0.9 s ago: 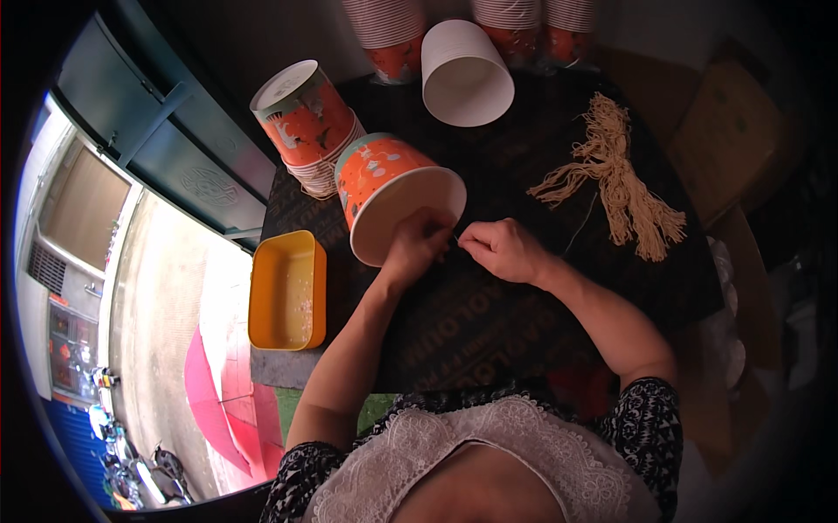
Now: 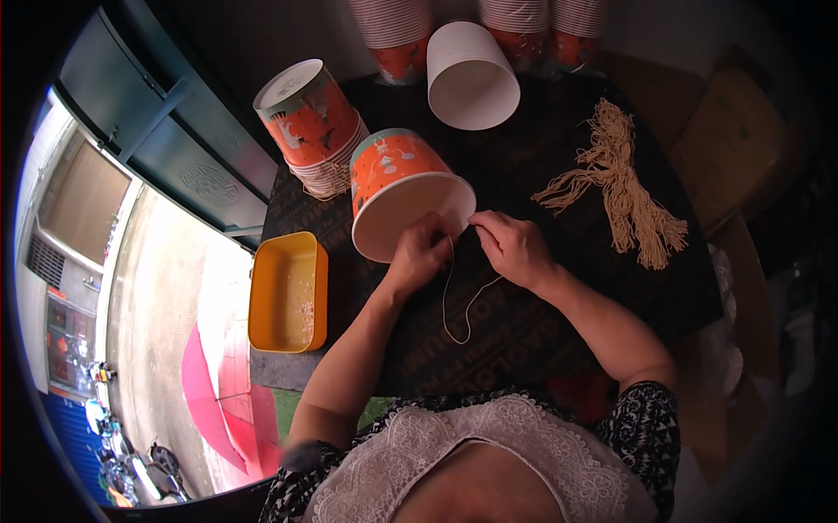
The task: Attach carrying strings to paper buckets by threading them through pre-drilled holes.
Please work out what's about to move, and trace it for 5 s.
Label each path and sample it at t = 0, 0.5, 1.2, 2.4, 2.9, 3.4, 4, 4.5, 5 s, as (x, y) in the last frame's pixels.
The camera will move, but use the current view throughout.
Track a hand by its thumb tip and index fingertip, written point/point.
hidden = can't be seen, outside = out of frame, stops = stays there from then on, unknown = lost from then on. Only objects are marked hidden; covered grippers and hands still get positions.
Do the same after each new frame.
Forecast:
left hand: (452, 240)/(451, 236) (453, 248)/(455, 241) (455, 237)/(454, 236) (454, 241)/(457, 228) (453, 236)/(444, 233) (455, 238)/(447, 234) (442, 231)/(441, 229) (437, 225)/(435, 224) (432, 226)/(433, 225)
right hand: (480, 230)/(477, 222) (468, 233)/(460, 220) (467, 236)/(471, 235) (468, 232)/(461, 219) (473, 229)/(464, 215) (476, 233)/(463, 221) (466, 242)/(469, 238) (465, 249)/(468, 248) (469, 253)/(469, 249)

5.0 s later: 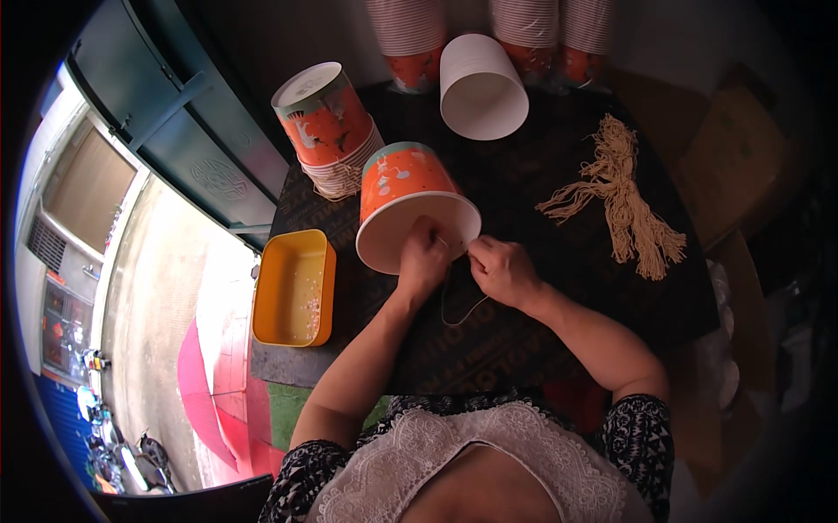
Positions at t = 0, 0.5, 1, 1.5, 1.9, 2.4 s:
orange patterned paper bucket: (415, 205) (418, 203) (428, 197) (430, 195) (430, 194) (422, 199)
left hand: (440, 230)/(441, 230) (452, 235)/(457, 240) (465, 246)/(463, 242) (469, 249)/(469, 242) (468, 247)/(468, 241) (464, 237)/(463, 237)
right hand: (475, 258)/(475, 254) (481, 254)/(478, 250) (486, 245)/(483, 241) (481, 241)/(480, 243) (479, 238)/(480, 240) (490, 243)/(486, 241)

